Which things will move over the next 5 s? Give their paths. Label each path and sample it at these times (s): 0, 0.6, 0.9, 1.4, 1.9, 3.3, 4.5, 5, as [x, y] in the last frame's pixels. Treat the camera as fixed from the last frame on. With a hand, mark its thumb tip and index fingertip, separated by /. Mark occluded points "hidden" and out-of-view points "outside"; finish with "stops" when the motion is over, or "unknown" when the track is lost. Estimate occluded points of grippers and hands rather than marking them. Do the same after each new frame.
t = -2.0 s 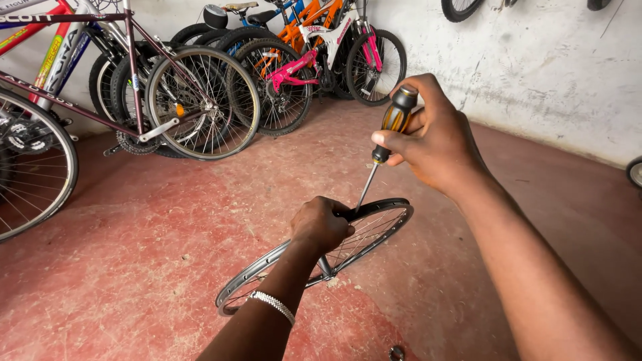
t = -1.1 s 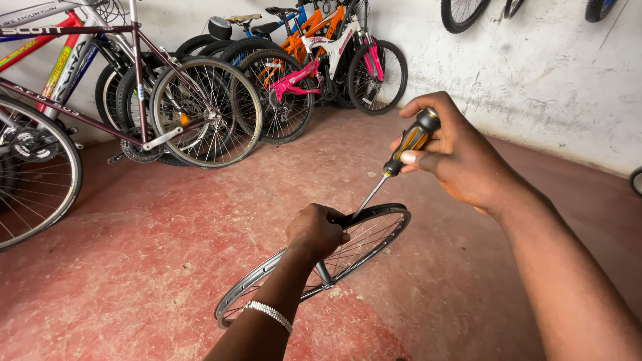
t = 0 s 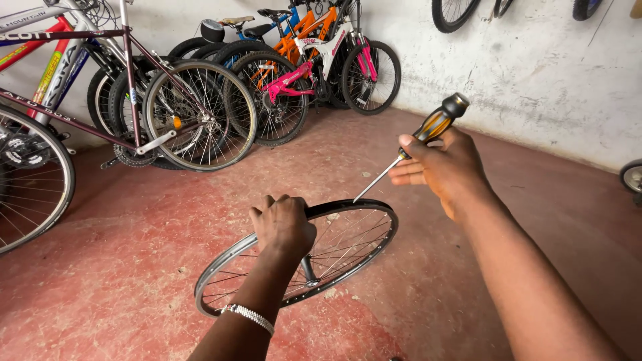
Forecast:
bare spoked bicycle wheel: [301, 259] [298, 268] stops
black and yellow screwdriver: [412, 147] [389, 169] [390, 171] [388, 165] [376, 163] [378, 170] [394, 172] [386, 168]
left hand: [301, 228]/[307, 218] [327, 239]/[327, 239] [331, 240]/[329, 238] [333, 239]/[334, 228] [333, 240]/[336, 227] [329, 238]/[329, 226] stops
right hand: [407, 137]/[417, 140] [378, 167]/[384, 164] [383, 170]/[388, 168] [377, 165]/[433, 121] [371, 154]/[413, 100] [378, 135]/[413, 128] [415, 150]/[420, 140] [402, 144]/[407, 145]

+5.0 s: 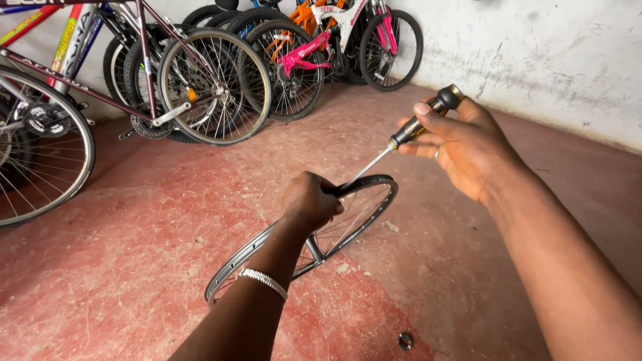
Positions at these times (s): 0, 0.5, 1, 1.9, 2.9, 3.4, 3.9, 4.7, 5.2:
black and yellow screwdriver: [401, 137] [410, 135] [401, 137] [389, 133] [394, 138] [407, 144] [397, 138] [388, 141] [382, 143]
left hand: [342, 210]/[337, 200] [334, 209]/[340, 199] [338, 215]/[344, 202] [344, 218]/[342, 206] [350, 215]/[337, 202] [339, 221]/[345, 217] [332, 215]/[332, 217] [337, 215]/[335, 217] [341, 213]/[340, 213]
right hand: [420, 110]/[425, 113] [414, 113]/[424, 114] [399, 121]/[408, 120] [382, 129]/[424, 51] [401, 120]/[436, 68] [411, 123]/[445, 101] [394, 120]/[409, 114] [385, 128]/[387, 110] [373, 141]/[372, 127]

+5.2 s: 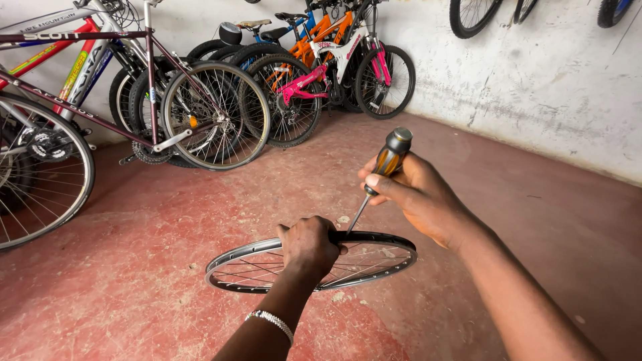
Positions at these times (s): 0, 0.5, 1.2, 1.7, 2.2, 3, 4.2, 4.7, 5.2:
bare spoked bicycle wheel: [312, 263] [314, 269] [315, 267] [323, 271] [326, 271] stops
black and yellow screwdriver: [378, 180] [378, 171] [381, 167] [386, 162] [388, 167] [390, 170] [397, 168] [400, 172] [393, 173]
left hand: [339, 244]/[338, 244] [340, 244]/[346, 234] [347, 244]/[348, 236] [351, 244]/[354, 238] [358, 246]/[360, 242] [358, 249]/[360, 243] [350, 247]/[361, 237] [352, 246]/[364, 239] [356, 246]/[367, 240]
right hand: [370, 179]/[369, 165] [369, 164]/[400, 89] [389, 155]/[389, 101] [389, 149]/[410, 85] [395, 148]/[401, 94] [386, 145]/[401, 103] [401, 152]/[417, 121] [395, 150]/[421, 110] [375, 142]/[414, 130]

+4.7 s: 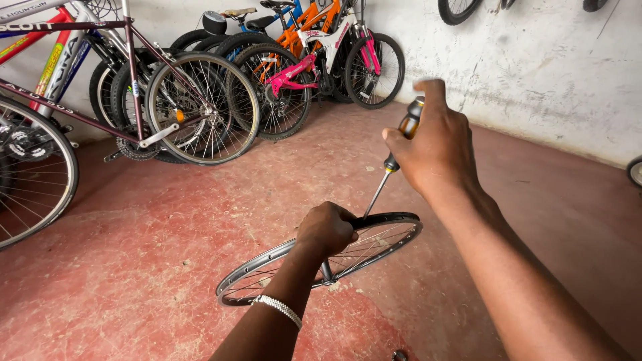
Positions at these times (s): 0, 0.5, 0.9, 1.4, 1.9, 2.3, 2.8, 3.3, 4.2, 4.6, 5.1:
bare spoked bicycle wheel: [322, 261] [326, 261] [320, 258] [320, 260] [322, 261] [318, 259] [314, 260] [306, 249] [303, 253] [302, 260] [299, 258]
left hand: [348, 234]/[360, 227] [352, 234]/[363, 228] [344, 231]/[354, 223] [346, 230]/[356, 223] [349, 235]/[359, 227] [341, 232]/[350, 224] [345, 234]/[346, 225] [319, 222]/[326, 219] [320, 228]/[333, 222] [326, 243]/[336, 230] [321, 240]/[327, 222]
right hand: [390, 135]/[415, 94] [369, 127]/[409, 114] [393, 128]/[410, 83] [389, 128]/[415, 105] [382, 122]/[425, 115] [401, 128]/[407, 92] [364, 128]/[409, 100] [403, 138]/[440, 111] [394, 149]/[426, 122] [384, 154]/[421, 123] [384, 152]/[404, 134]

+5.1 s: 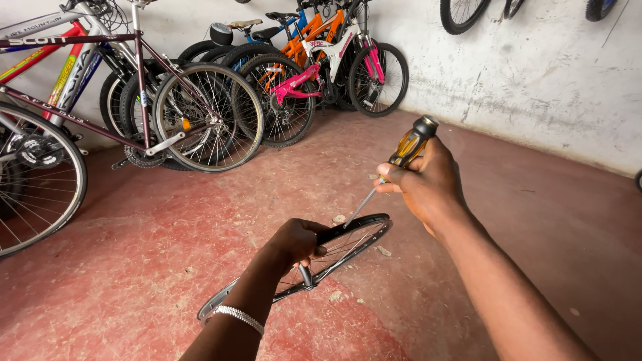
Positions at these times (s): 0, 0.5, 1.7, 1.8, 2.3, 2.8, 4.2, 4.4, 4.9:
bare spoked bicycle wheel: [301, 269] [301, 269] [300, 270] [300, 270] [307, 266] [319, 261] [321, 264] [321, 267] [324, 271]
black and yellow screwdriver: [391, 169] [386, 177] [380, 180] [384, 179] [386, 179] [381, 183] [384, 171] [380, 166] [389, 167]
left hand: [322, 250]/[329, 232] [325, 250]/[332, 232] [325, 249]/[333, 232] [325, 251]/[333, 232] [331, 259]/[337, 238] [333, 262]/[336, 239] [341, 248]/[342, 228] [338, 248]/[349, 229] [340, 248]/[351, 230]
right hand: [385, 163]/[405, 146] [379, 176]/[404, 156] [373, 191]/[377, 166] [378, 188]/[383, 164] [381, 185]/[385, 164] [374, 192]/[378, 167] [374, 176]/[418, 126] [378, 174]/[427, 87] [390, 156]/[400, 98]

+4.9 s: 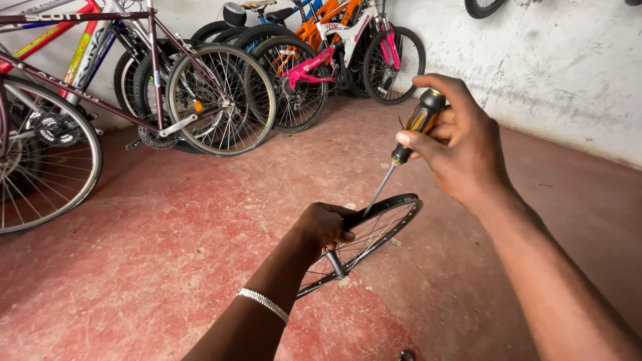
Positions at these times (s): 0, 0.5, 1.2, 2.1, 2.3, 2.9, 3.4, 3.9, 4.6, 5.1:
bare spoked bicycle wheel: [331, 257] [324, 254] stops
black and yellow screwdriver: [403, 152] [405, 159] [403, 159] [394, 169] [395, 172] [393, 172] [392, 168] [395, 163] [402, 164] [402, 163]
left hand: [348, 235]/[359, 217] [346, 228]/[347, 216] [346, 237]/[344, 232] [347, 247]/[342, 233] [348, 248]/[344, 235] [348, 248]/[344, 234] [348, 243]/[343, 228] [355, 242]/[351, 228] stops
right hand: [405, 141]/[418, 82] [403, 151]/[446, 94] [390, 146]/[401, 148] [381, 169]/[395, 145] [385, 180]/[398, 149] [381, 185]/[393, 119] [379, 172]/[397, 136] [377, 159]/[441, 73] [409, 133]/[424, 107] [409, 139]/[422, 106]

